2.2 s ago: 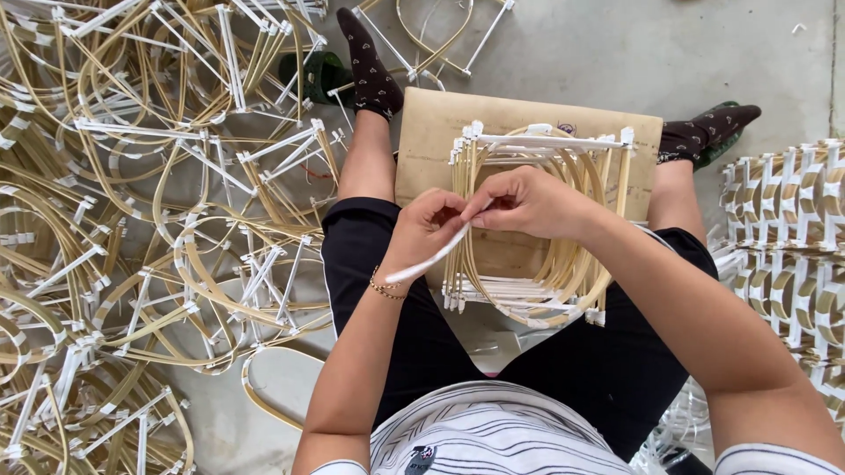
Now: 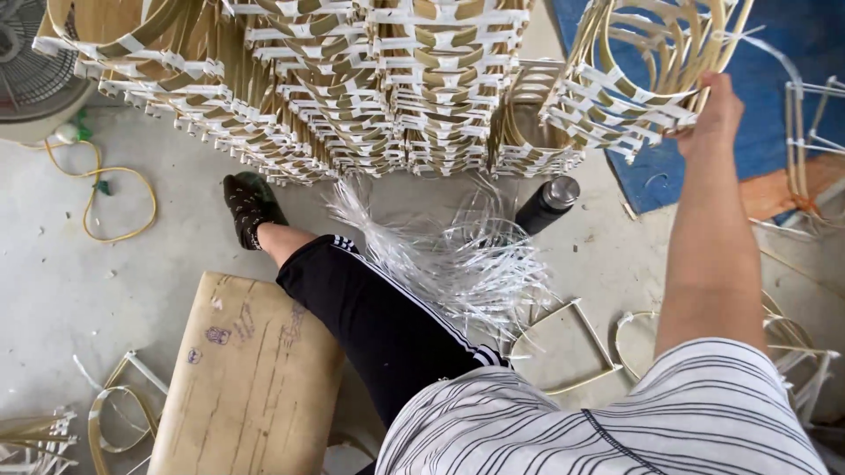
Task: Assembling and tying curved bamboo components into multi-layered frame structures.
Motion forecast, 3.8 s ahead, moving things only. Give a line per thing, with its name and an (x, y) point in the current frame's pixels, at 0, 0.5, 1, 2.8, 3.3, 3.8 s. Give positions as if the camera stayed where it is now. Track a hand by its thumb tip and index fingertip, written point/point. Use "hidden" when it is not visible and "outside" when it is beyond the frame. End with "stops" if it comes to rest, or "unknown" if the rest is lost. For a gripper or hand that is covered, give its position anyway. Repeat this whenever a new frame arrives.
tied bundle of bamboo frames: (640, 73) (599, 88) hidden hidden hidden hidden
tan rectangular board: (251, 383) (251, 383) (251, 383) hidden hidden (651, 362)
right hand: (717, 69)/(705, 71) (649, 79)/(638, 77) (487, 161)/(481, 154) unknown

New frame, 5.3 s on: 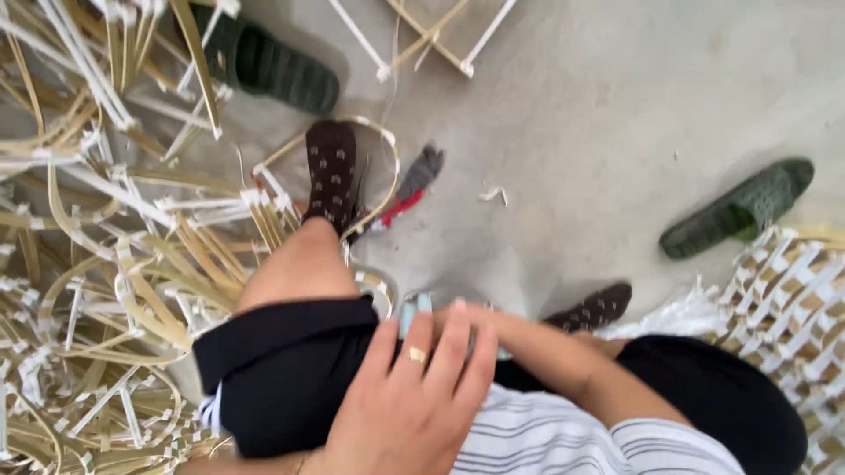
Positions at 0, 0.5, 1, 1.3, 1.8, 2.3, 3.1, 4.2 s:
light blue plastic stool: (416, 314) (539, 347) stops
U-shaped bamboo frame with white crossbar: hidden hidden outside outside outside outside (431, 29) outside
left hand: (474, 392)/(487, 332) outside (493, 433)/(492, 422) outside (388, 305)/(385, 291) (464, 184)/(452, 163) (477, 171)/(461, 159) (446, 111)/(438, 111)
right hand: (445, 315)/(425, 291) outside (577, 470)/(575, 455) outside outside (599, 343)/(593, 316) (550, 78)/(547, 64) (581, 102)/(558, 80)

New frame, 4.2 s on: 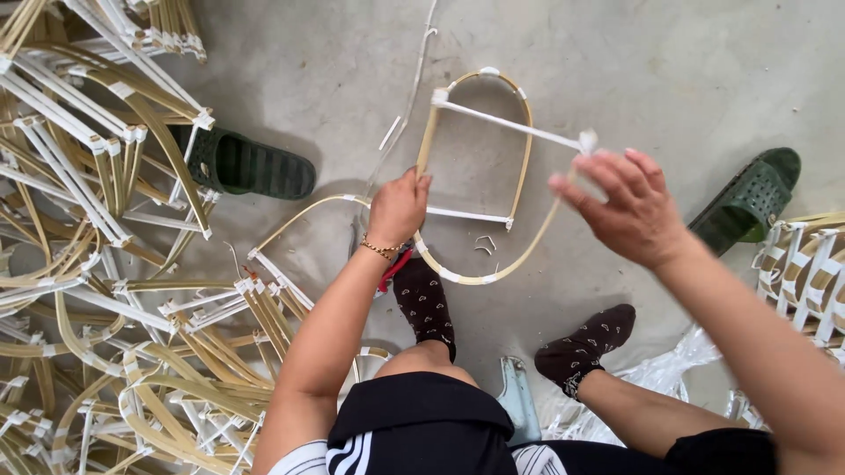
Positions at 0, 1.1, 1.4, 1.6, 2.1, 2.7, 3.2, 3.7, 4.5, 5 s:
U-shaped bamboo frame with white crossbar: (495, 185) (537, 132) (537, 132) (537, 132) (537, 132) hidden hidden hidden hidden hidden
U-shaped bamboo frame with white crossbar: (317, 251) (365, 218) (392, 187) (448, 153) (464, 145) (537, 134) (537, 134) (537, 134) hidden hidden
U-shaped bamboo frame with white crossbar: hidden hidden hidden hidden (242, 324) (242, 324) (283, 231) (382, 177) (448, 127) (566, 146)
U-shaped bamboo frame with white crossbar: hidden hidden hidden hidden hidden hidden hidden (216, 312) (216, 312) (272, 264)
left hand: (428, 178)/(420, 171) (336, 178)/(329, 171) (316, 178)/(309, 147) (386, 156)/(374, 121) (418, 145)/(402, 105) (275, 193)/(230, 174) (244, 202)/(243, 201) (315, 157)/(314, 144) (382, 122)/(368, 80) (323, 169)/(317, 173)
right hand: (574, 203)/(551, 184) (553, 197)/(575, 167) (456, 255)/(456, 206) (489, 206)/(517, 166) (516, 193)/(539, 161) (580, 210)/(623, 187) (538, 216)/(550, 193) (434, 228)/(453, 190) (483, 170)/(517, 137) (590, 220)/(630, 198)

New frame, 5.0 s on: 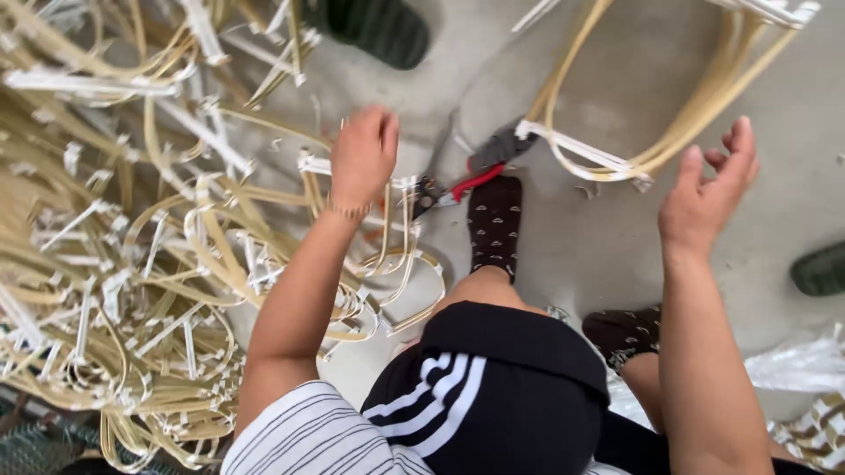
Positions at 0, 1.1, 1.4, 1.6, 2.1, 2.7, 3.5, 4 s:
U-shaped bamboo frame with white crossbar: (350, 218) (519, 106) (511, 99) (517, 106) (643, 113) (643, 113) hidden hidden
U-shaped bamboo frame with white crossbar: hidden (335, 287) (335, 287) (335, 287) (393, 241) (377, 240) (399, 225) (425, 198)
left hand: (396, 120)/(388, 126) (445, 126)/(438, 91) (443, 128)/(433, 92) (458, 130)/(446, 87) (362, 194)/(337, 174) (334, 193)/(311, 164) (346, 174)/(351, 150) (378, 175)/(365, 143)
right hand: (688, 159)/(739, 127) (567, 154)/(591, 115) (558, 147)/(585, 110) (563, 159)/(595, 123) (637, 206)/(680, 174) (438, 237)/(484, 171) (482, 202)/(512, 166) (496, 189)/(531, 142)

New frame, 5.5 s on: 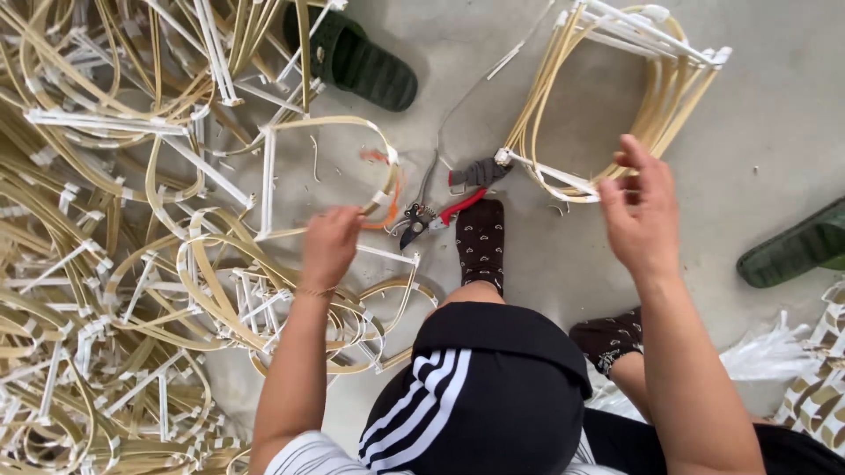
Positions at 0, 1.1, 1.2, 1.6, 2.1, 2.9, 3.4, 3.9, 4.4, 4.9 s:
U-shaped bamboo frame with white crossbar: (330, 178) (478, 129) (498, 112) (584, 105) (584, 105) (584, 105) (584, 105) hidden hidden hidden
U-shaped bamboo frame with white crossbar: hidden hidden hidden hidden hidden (279, 151) (226, 203) (330, 136) (335, 126) (335, 126)
U-shaped bamboo frame with white crossbar: hidden hidden hidden hidden hidden hidden hidden hidden (159, 146) (180, 136)
left hand: (362, 218)/(358, 212) (428, 176)/(413, 145) (446, 158)/(423, 122) (248, 37)/(180, 23) (367, 159)/(338, 138) (380, 254)/(390, 236) (346, 185)/(308, 146) (379, 154)/(358, 121) (268, 127)/(229, 130) (276, 220)/(272, 226)
right hand: (603, 185)/(628, 139) (534, 165)/(550, 132) (549, 157)/(574, 120) (637, 145)/(677, 115) (572, 165)/(580, 139) (449, 198)/(457, 129) (463, 178)/(480, 135) (479, 163)/(498, 123) (586, 163)/(614, 127) (454, 176)/(453, 137)

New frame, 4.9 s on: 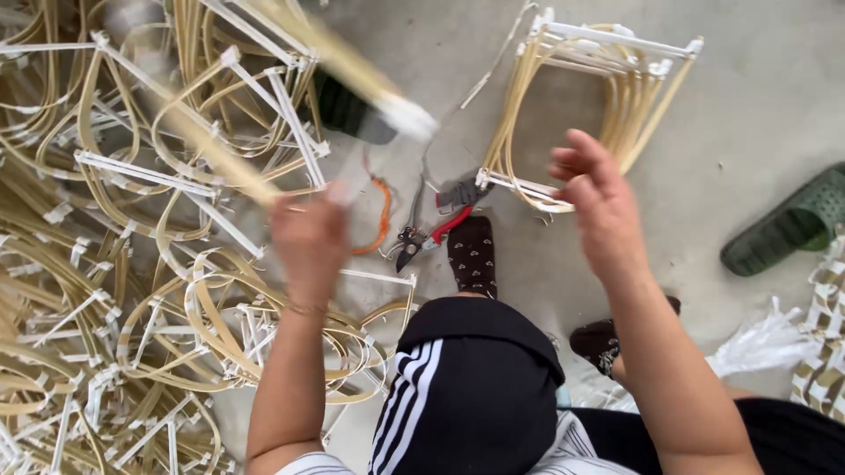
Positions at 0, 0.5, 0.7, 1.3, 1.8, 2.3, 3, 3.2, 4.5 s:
U-shaped bamboo frame with white crossbar: (271, 99) (480, 119) (486, 122) (513, 122) (519, 124) (645, 132) (645, 132) (645, 132) hidden
U-shaped bamboo frame with white crossbar: hidden (202, 203) (202, 203) (202, 203) (202, 203) (265, 86) (254, 273) (237, 224) (455, 193)
left hand: (347, 206)/(340, 213) (420, 178)/(407, 149) (444, 182)/(406, 148) (448, 164)/(426, 128) (455, 158)/(438, 122) (345, 151)/(330, 146) (247, 255)/(212, 259) (160, 275)/(171, 301) (399, 173)/(384, 133)
right hand: (572, 180)/(574, 137) (549, 168)/(589, 114) (554, 174)/(581, 121) (567, 172)/(592, 130) (570, 173)/(597, 133) (690, 186)/(747, 156) (565, 254)/(562, 218) (584, 241)/(585, 209) (531, 186)/(552, 139)

